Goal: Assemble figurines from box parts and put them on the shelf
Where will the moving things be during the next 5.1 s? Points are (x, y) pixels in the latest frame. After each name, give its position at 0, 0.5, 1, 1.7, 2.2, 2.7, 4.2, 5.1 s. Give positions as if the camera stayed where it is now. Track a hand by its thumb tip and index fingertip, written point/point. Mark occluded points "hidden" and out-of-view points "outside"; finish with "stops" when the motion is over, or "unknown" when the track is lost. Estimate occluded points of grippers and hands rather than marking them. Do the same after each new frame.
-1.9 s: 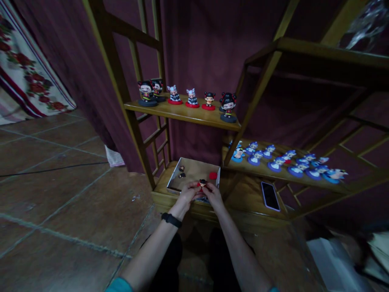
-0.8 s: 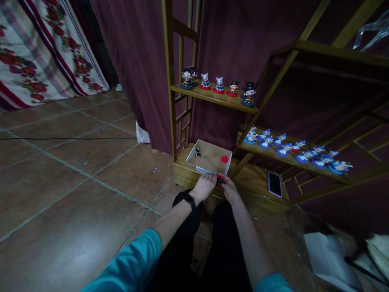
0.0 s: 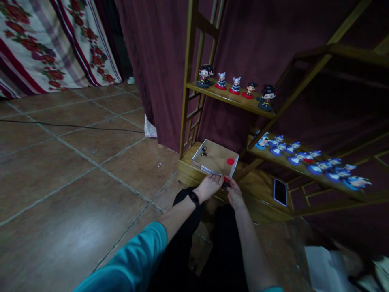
small black-haired figurine on a red base: (226, 182) (226, 182) (220, 181) (219, 180) (218, 177) (219, 179) stops
left hand: (220, 183)/(225, 177) (220, 184)/(224, 179) (219, 184)/(223, 179) (218, 180)/(216, 178) (216, 180)/(215, 175) (217, 178)/(216, 178) stops
right hand: (225, 188)/(225, 177) (224, 188)/(225, 178) (222, 186)/(223, 178) (222, 183)/(222, 179) (221, 181)/(220, 179) (224, 180)/(223, 178) (222, 182)/(220, 178) (221, 182)/(222, 179)

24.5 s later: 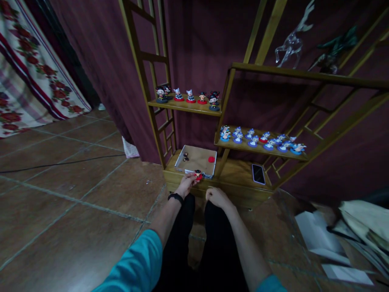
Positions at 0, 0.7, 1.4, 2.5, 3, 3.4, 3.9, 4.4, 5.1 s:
right hand: (212, 195)/(209, 197) (205, 176)/(202, 178) (204, 179)/(204, 176) (204, 179)/(204, 174) (204, 179)/(204, 175) (204, 179)/(203, 176) (204, 178)/(204, 174) (203, 178)/(204, 175) (201, 180)/(202, 176)

